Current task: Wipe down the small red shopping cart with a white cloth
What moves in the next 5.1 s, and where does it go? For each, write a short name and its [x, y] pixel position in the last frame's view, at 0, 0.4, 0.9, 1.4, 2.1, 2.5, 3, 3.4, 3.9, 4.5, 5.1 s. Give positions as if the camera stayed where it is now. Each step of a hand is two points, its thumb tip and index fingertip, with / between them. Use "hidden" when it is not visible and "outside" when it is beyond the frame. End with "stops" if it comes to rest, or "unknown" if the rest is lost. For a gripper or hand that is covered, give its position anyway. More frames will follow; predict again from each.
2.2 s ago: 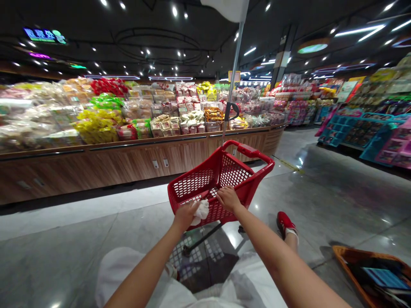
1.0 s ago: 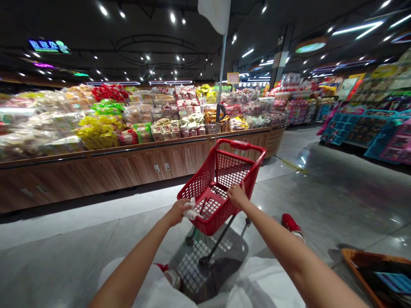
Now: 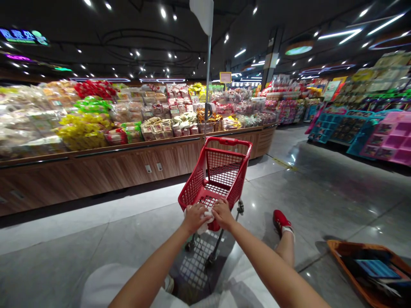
small red shopping cart: [216, 182] [215, 181] [215, 181] [216, 180] [205, 179] [194, 184] [189, 184] [187, 185] [185, 185] [183, 187] [191, 184]
white cloth: [205, 222] [181, 191] [191, 218] [190, 210] [204, 215] [192, 223] [199, 223] [197, 225] [203, 222] [201, 223] [190, 207]
left hand: [210, 218]/[209, 212] [182, 201]/[186, 193] [196, 218]/[202, 202] [196, 211]/[195, 206] [206, 210]/[205, 203] [196, 218]/[193, 213] [201, 220]/[199, 213] [200, 223]/[197, 218] [203, 220]/[202, 214] [202, 218]/[202, 213] [176, 213]/[185, 206]
right hand: [212, 209]/[212, 216] [215, 206]/[217, 213] [215, 204]/[217, 213] [216, 204]/[218, 212] [198, 193]/[197, 196] [187, 196]/[186, 198] [204, 205]/[201, 203] [204, 207]/[204, 211] [204, 205]/[204, 210] [203, 207]/[202, 212] [218, 198]/[216, 204]

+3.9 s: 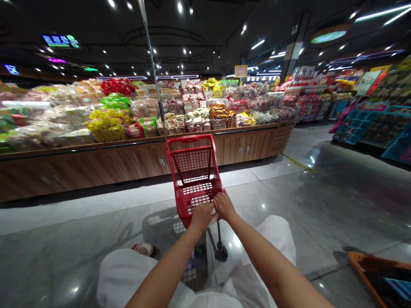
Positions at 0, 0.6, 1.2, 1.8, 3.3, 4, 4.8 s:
small red shopping cart: [196, 180] [194, 181] [201, 178] [203, 180] [190, 183] [184, 187] [184, 187]
white cloth: [212, 216] [210, 217] [200, 201] [201, 204] [197, 204] [172, 204] [165, 201]
left hand: [212, 214]/[211, 208] [211, 212]/[211, 208] [187, 205]/[195, 199] [199, 209]/[203, 205] [205, 202]/[201, 196] [176, 197]/[177, 195] [166, 192]/[167, 191]
right hand: [213, 200]/[213, 205] [213, 202]/[211, 207] [227, 194]/[225, 200] [215, 208]/[215, 215] [222, 199]/[223, 203] [220, 197]/[222, 201] [214, 200]/[211, 190]

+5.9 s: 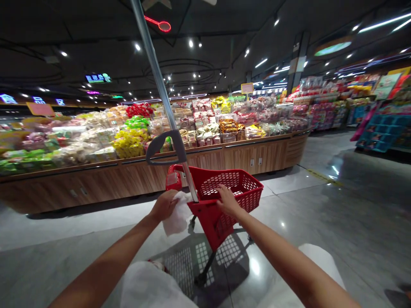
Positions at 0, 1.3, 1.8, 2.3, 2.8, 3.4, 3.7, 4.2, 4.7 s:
small red shopping cart: [213, 197] [233, 185] [230, 186] [229, 187] [227, 188] [224, 189] [222, 188] [220, 189] [218, 191]
white cloth: [178, 215] [213, 180] [231, 196] [220, 197] [222, 197] [219, 196] [210, 196] [210, 199] [205, 179]
left hand: [177, 198]/[182, 196] [212, 178]/[215, 176] [240, 187]/[237, 181] [221, 182]/[222, 179] [224, 179]/[222, 183] [225, 180]/[224, 183] [211, 188]/[212, 184] [217, 180]/[210, 185] [198, 164]/[196, 163]
right hand: [218, 200]/[216, 189] [245, 185]/[243, 189] [254, 182]/[254, 193] unknown

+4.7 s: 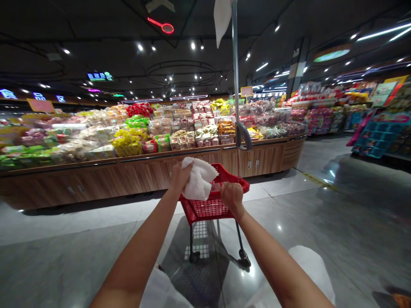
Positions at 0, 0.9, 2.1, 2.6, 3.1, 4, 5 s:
small red shopping cart: [212, 192] [206, 192] [207, 195] [207, 198] [207, 201] [204, 200] [202, 202]
white cloth: [199, 180] [205, 198] [218, 215] [219, 214] [210, 212] [224, 209] [226, 212]
left hand: [193, 165]/[192, 164] [212, 189]/[214, 182] [218, 201]/[220, 200] [221, 197]/[221, 196] [214, 202]/[212, 201] [224, 198]/[226, 194] [230, 200]/[230, 194]
right hand: [223, 185]/[225, 190] [220, 185]/[221, 191] [229, 187]/[224, 188] [227, 198]/[231, 203] [243, 190]/[246, 196] [239, 188]/[241, 194] [236, 189]/[239, 196]

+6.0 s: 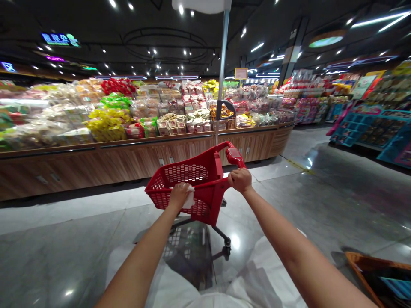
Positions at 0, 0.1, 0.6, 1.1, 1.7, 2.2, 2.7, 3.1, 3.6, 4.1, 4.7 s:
small red shopping cart: [194, 184] [194, 184] [192, 186] [198, 185] [205, 186] [203, 187] [203, 185] [203, 185] [201, 185] [207, 183] [214, 180]
white cloth: [188, 198] [187, 197] [197, 198] [182, 198] [186, 210] [203, 204] [197, 201] [180, 212] [209, 201] [178, 215] [193, 226]
left hand: [191, 191]/[192, 186] [189, 190]/[190, 187] [200, 188]/[201, 185] [196, 192]/[193, 190] [191, 201]/[189, 197] [208, 193]/[206, 190] [207, 192]/[204, 189] [184, 202]/[183, 198] [213, 191]/[211, 185] [181, 205]/[179, 201] [196, 216]/[199, 208]
right hand: [229, 173]/[232, 179] [229, 172]/[231, 178] [230, 173]/[233, 178] [227, 177]/[227, 179] [225, 193]/[220, 184] [223, 194]/[216, 185] [221, 197]/[215, 184] [221, 197]/[215, 185] [219, 196]/[214, 184] [225, 190]/[222, 178] [223, 197]/[217, 189]

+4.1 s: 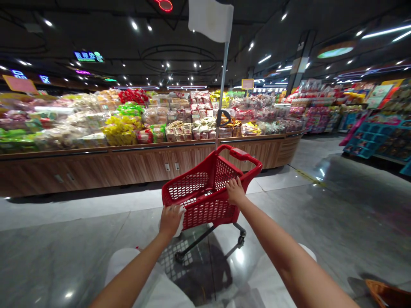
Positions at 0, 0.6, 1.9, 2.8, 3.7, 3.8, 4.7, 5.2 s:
small red shopping cart: [209, 190] [217, 187] [233, 188] [225, 187] stops
white cloth: [179, 221] [193, 234] [219, 218] [209, 221] [198, 216] [201, 217] [195, 209] [197, 215]
left hand: [183, 211]/[182, 207] [197, 224]/[200, 215] [224, 222]/[223, 216] [210, 221]/[210, 212] [202, 215]/[201, 210] [205, 215]/[203, 210] [215, 216]/[211, 211] [204, 213]/[205, 208]
right hand: [227, 199]/[225, 186] [225, 205]/[219, 197] [237, 213]/[238, 223] [222, 214]/[223, 221] [221, 214]/[223, 221] [223, 214]/[224, 221] [222, 208]/[223, 214] [222, 209]/[224, 216]

